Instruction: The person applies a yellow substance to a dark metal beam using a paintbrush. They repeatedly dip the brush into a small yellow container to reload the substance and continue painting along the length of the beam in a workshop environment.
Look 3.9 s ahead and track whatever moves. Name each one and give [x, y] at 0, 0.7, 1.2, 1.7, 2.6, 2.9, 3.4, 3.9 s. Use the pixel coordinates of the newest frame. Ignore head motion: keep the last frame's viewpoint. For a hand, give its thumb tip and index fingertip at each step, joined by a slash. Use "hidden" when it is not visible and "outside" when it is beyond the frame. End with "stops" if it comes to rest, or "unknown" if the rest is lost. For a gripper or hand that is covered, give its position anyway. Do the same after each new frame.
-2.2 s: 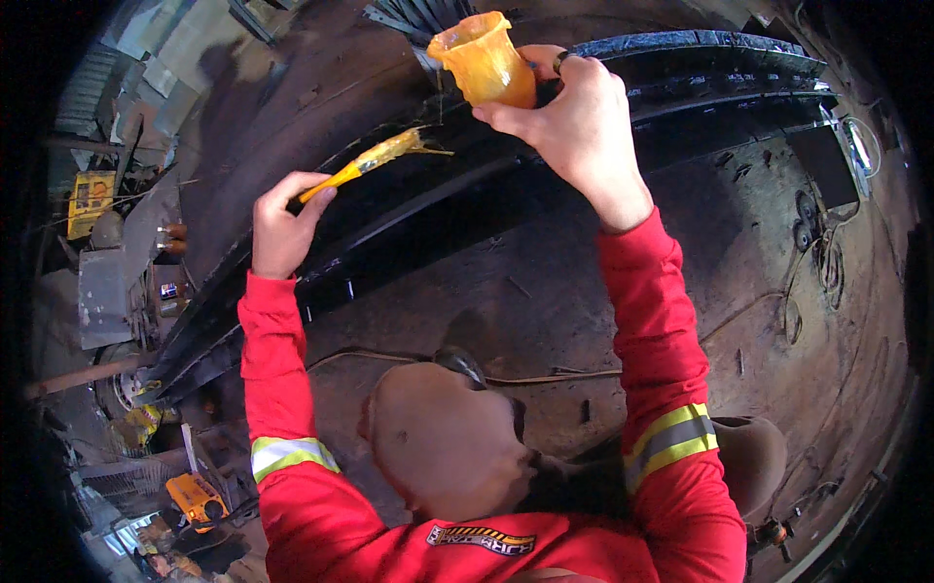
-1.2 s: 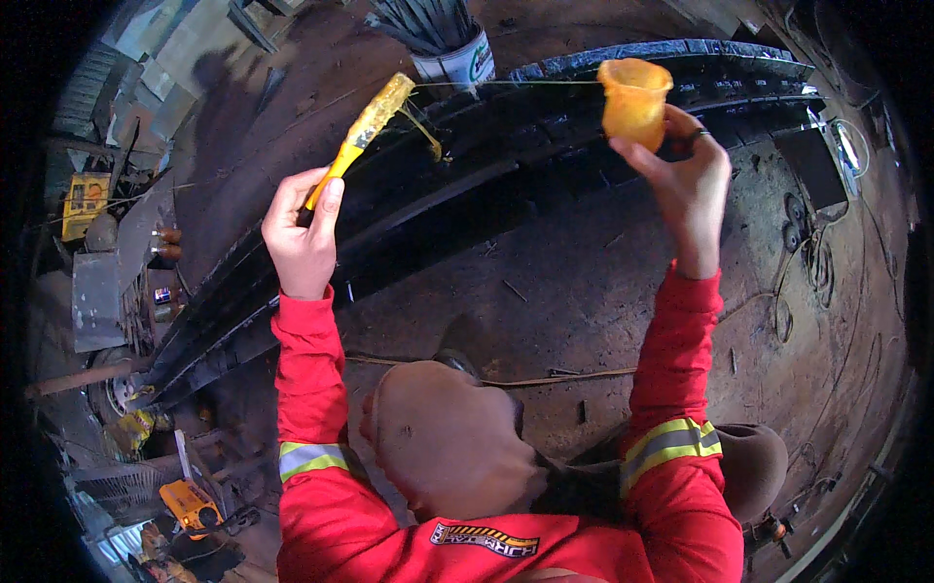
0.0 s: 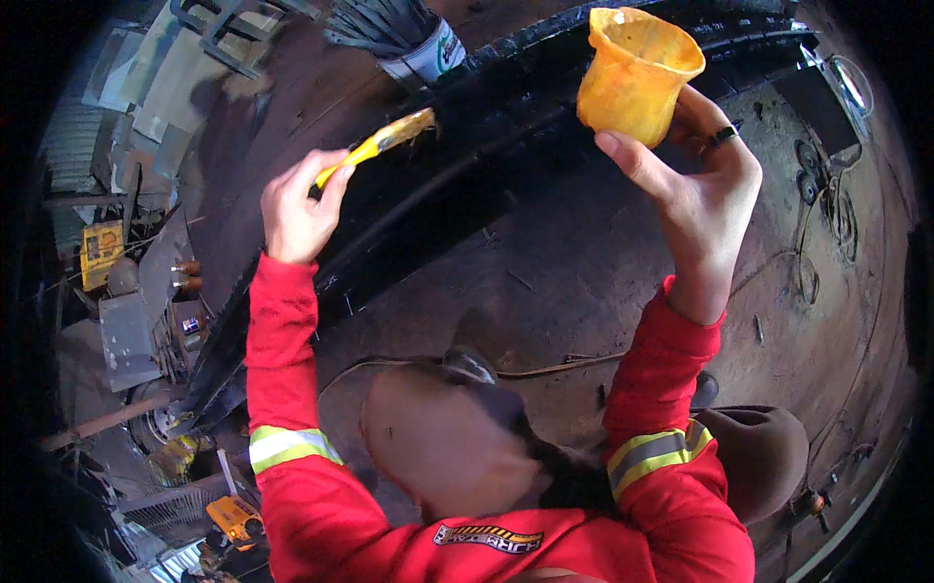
yellow-handled paintbrush: [372, 147] [369, 132] [386, 159] [382, 150] [412, 103] [392, 128] [425, 122] [415, 126]
left hand: [350, 172]/[344, 161] [337, 155]/[330, 144] [359, 175]/[352, 165] [353, 172]/[346, 163] [379, 124]/[372, 114] [366, 142]/[360, 130] [390, 140]/[399, 125] [390, 147]/[398, 129]
right hand: [594, 139]/[652, 85] [607, 137]/[659, 88] [608, 139]/[655, 91] [595, 142]/[644, 86] [614, 137]/[663, 91] [616, 138]/[662, 89] [609, 139]/[660, 86] [603, 140]/[649, 92]

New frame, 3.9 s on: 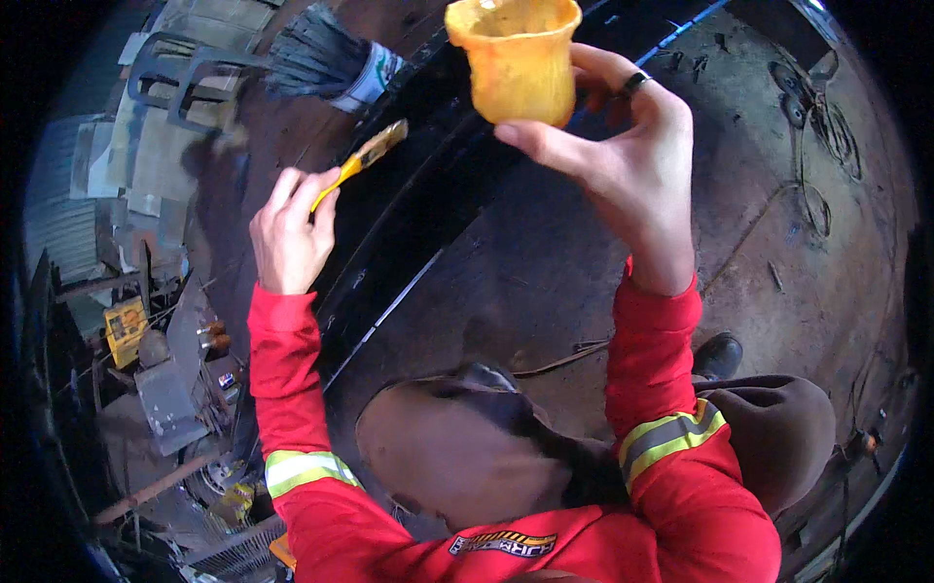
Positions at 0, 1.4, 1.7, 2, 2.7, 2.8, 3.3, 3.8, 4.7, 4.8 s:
yellow-handled paintbrush: [356, 162] [343, 187] [307, 243] [314, 213] [312, 212] [295, 262] [290, 260] [318, 230] [341, 190] [344, 187]
small yellow container: [518, 58] [510, 66] [513, 66] [503, 69] [494, 71] [476, 83] [487, 80] [456, 94] [556, 59] [550, 62]
left hand: [338, 188]/[341, 170] [317, 213]/[316, 198] [290, 264]/[288, 254] [295, 241]/[291, 227] [291, 243]/[285, 230] [275, 281]/[269, 269] [275, 281]/[266, 269] [300, 261]/[294, 251] [322, 221]/[316, 209] [325, 218]/[320, 205]
right hand: [508, 130]/[556, 58] [491, 141]/[535, 68] [492, 140]/[535, 67] [487, 146]/[532, 68] [476, 150]/[515, 74] [469, 156]/[507, 78] [471, 156]/[511, 79] [450, 173]/[487, 89] [528, 121]/[576, 50] [524, 122]/[572, 50]

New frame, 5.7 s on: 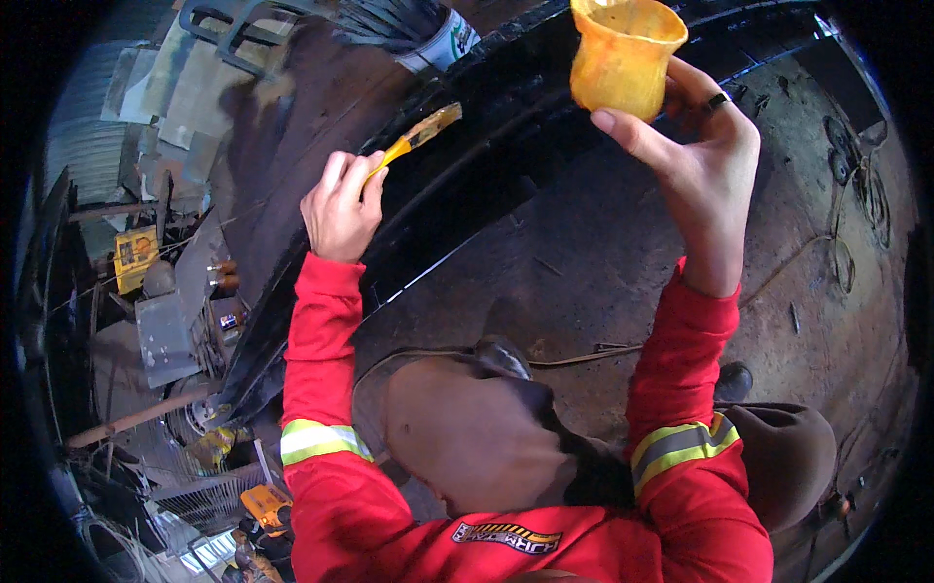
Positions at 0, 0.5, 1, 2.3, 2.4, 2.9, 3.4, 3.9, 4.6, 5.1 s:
yellow-handled paintbrush: [404, 143] [323, 241] [320, 236] [336, 208] [357, 192] [389, 176] [395, 175] [389, 155] [332, 209] [272, 271]
small yellow container: [623, 55] [618, 43] [605, 52] [518, 71] [511, 75] [499, 83] [518, 74] [521, 71] [501, 95] [436, 177]
left hand: [380, 170]/[377, 158] [304, 263]/[300, 255] [307, 264]/[300, 256] [318, 224]/[315, 222] [335, 212]/[331, 211] [369, 195]/[361, 192] [379, 192]/[367, 191] [370, 182]/[362, 179] [310, 233]/[307, 233] [242, 305]/[215, 291]
right hand: [594, 115]/[642, 59] [591, 101]/[636, 47] [582, 116]/[625, 55] [499, 155]/[544, 67] [489, 156]/[530, 70] [486, 167]/[524, 81] [500, 162]/[541, 77] [501, 157]/[546, 72] [485, 170]/[521, 95] [465, 210]/[437, 144]

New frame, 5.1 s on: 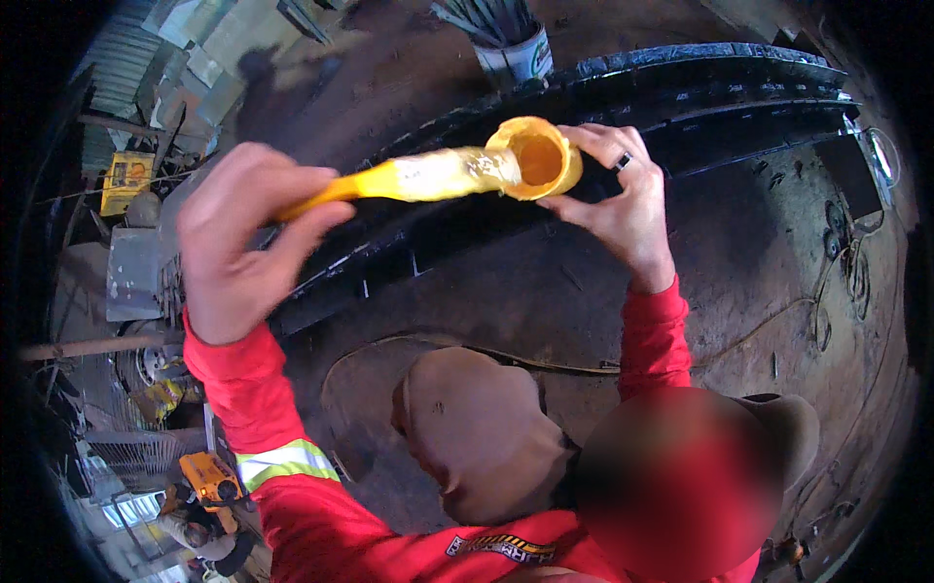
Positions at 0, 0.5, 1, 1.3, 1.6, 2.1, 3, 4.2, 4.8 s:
yellow-handled paintbrush: [391, 179] [470, 166] [399, 149] [397, 140] [391, 181] [203, 140] [343, 198] [367, 168] [402, 162]
small yellow container: [540, 159] [537, 149] [514, 160] [522, 147] [566, 118] [561, 126] [621, 107] [615, 109] [609, 108]
left hand: [330, 207]/[316, 176] [417, 196]/[397, 176] [367, 194]/[341, 185] [359, 187]/[329, 179] [353, 220]/[335, 216] [183, 204]/[170, 199] [323, 209]/[314, 209] [341, 180]/[334, 181] [378, 170]/[364, 171]
right hand: [550, 195]/[558, 131] [549, 192]/[565, 124] [533, 205]/[547, 136] [535, 199]/[557, 134] [556, 168]/[593, 121] [552, 172]/[590, 125] [604, 147]/[639, 109] [598, 152]/[631, 112] [593, 154]/[629, 112]

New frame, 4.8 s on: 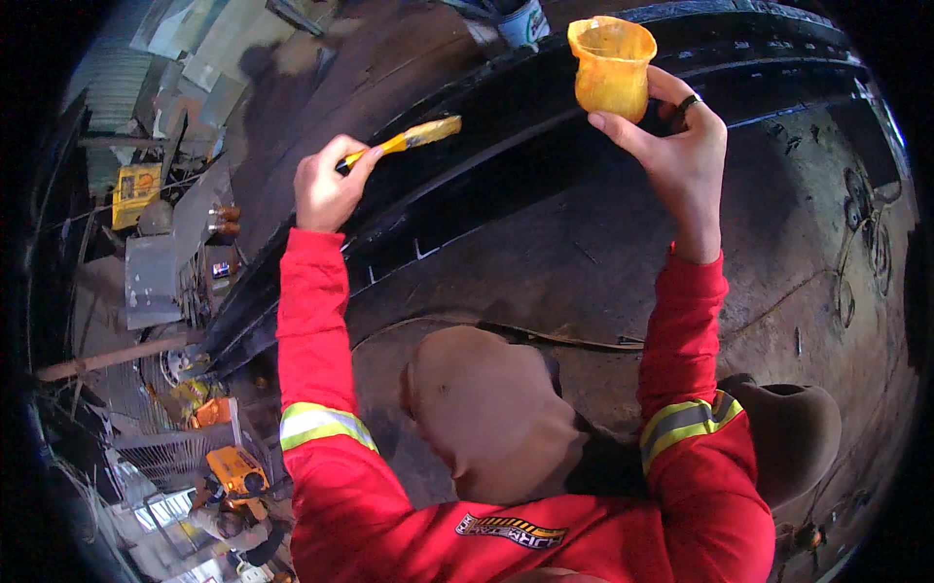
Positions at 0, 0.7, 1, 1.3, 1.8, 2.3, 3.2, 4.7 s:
yellow-handled paintbrush: [401, 141] [347, 179] [371, 158] [410, 152] [333, 197] [326, 200] [346, 178] [352, 197]
small yellow container: [611, 69] [615, 70] [598, 73] [602, 69] [607, 67] [611, 69] [591, 82] [595, 75]
left hand: [377, 152]/[364, 154] [325, 191]/[317, 191] [346, 175]/[337, 177] [387, 162]/[374, 164] [312, 210]/[305, 212] [309, 215]/[304, 217] [321, 198]/[313, 189] [328, 214]/[324, 206]
right hand: [597, 118]/[634, 72] [597, 121]/[631, 75] [580, 128]/[615, 77] [584, 124]/[619, 74] [589, 118]/[624, 70] [594, 119]/[626, 72] [575, 135]/[607, 80] [576, 131]/[612, 77]

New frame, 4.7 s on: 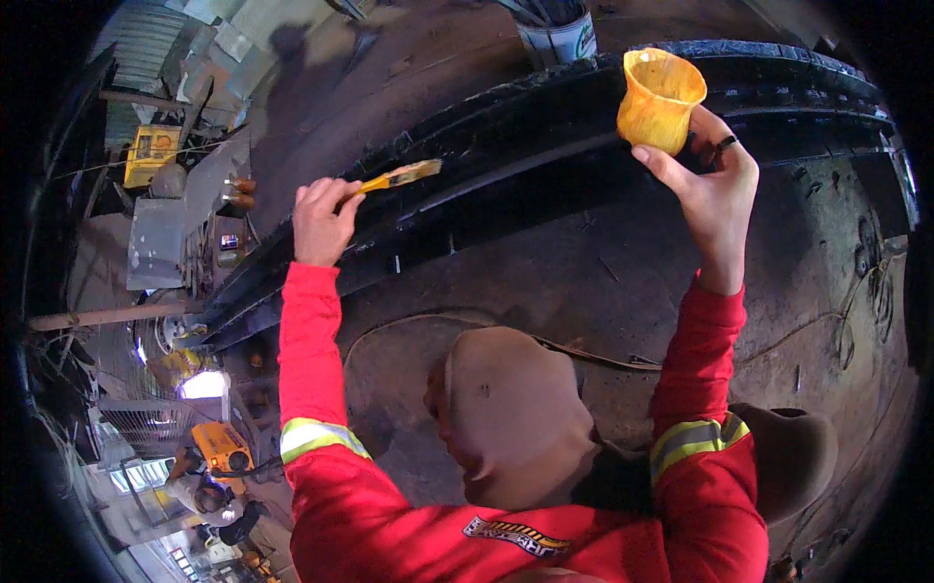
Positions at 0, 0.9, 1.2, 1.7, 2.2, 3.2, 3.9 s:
yellow-handled paintbrush: [387, 181] [386, 183] [403, 179] [393, 183] [455, 140] [353, 198] [373, 200]
small yellow container: [660, 101] [646, 103] [652, 102] [649, 97] [670, 93] [635, 102] [623, 108]
left hand: [359, 195]/[356, 185] [359, 199]/[354, 193] [377, 195]/[373, 189] [371, 200]/[366, 192] [424, 153]/[420, 150] [327, 220]/[321, 213] [347, 215]/[342, 207]
right hand: [637, 150]/[673, 104] [626, 153]/[660, 106] [628, 151]/[662, 105] [627, 151]/[666, 101] [647, 144]/[681, 98] [616, 155]/[651, 105] [605, 160]/[640, 109]

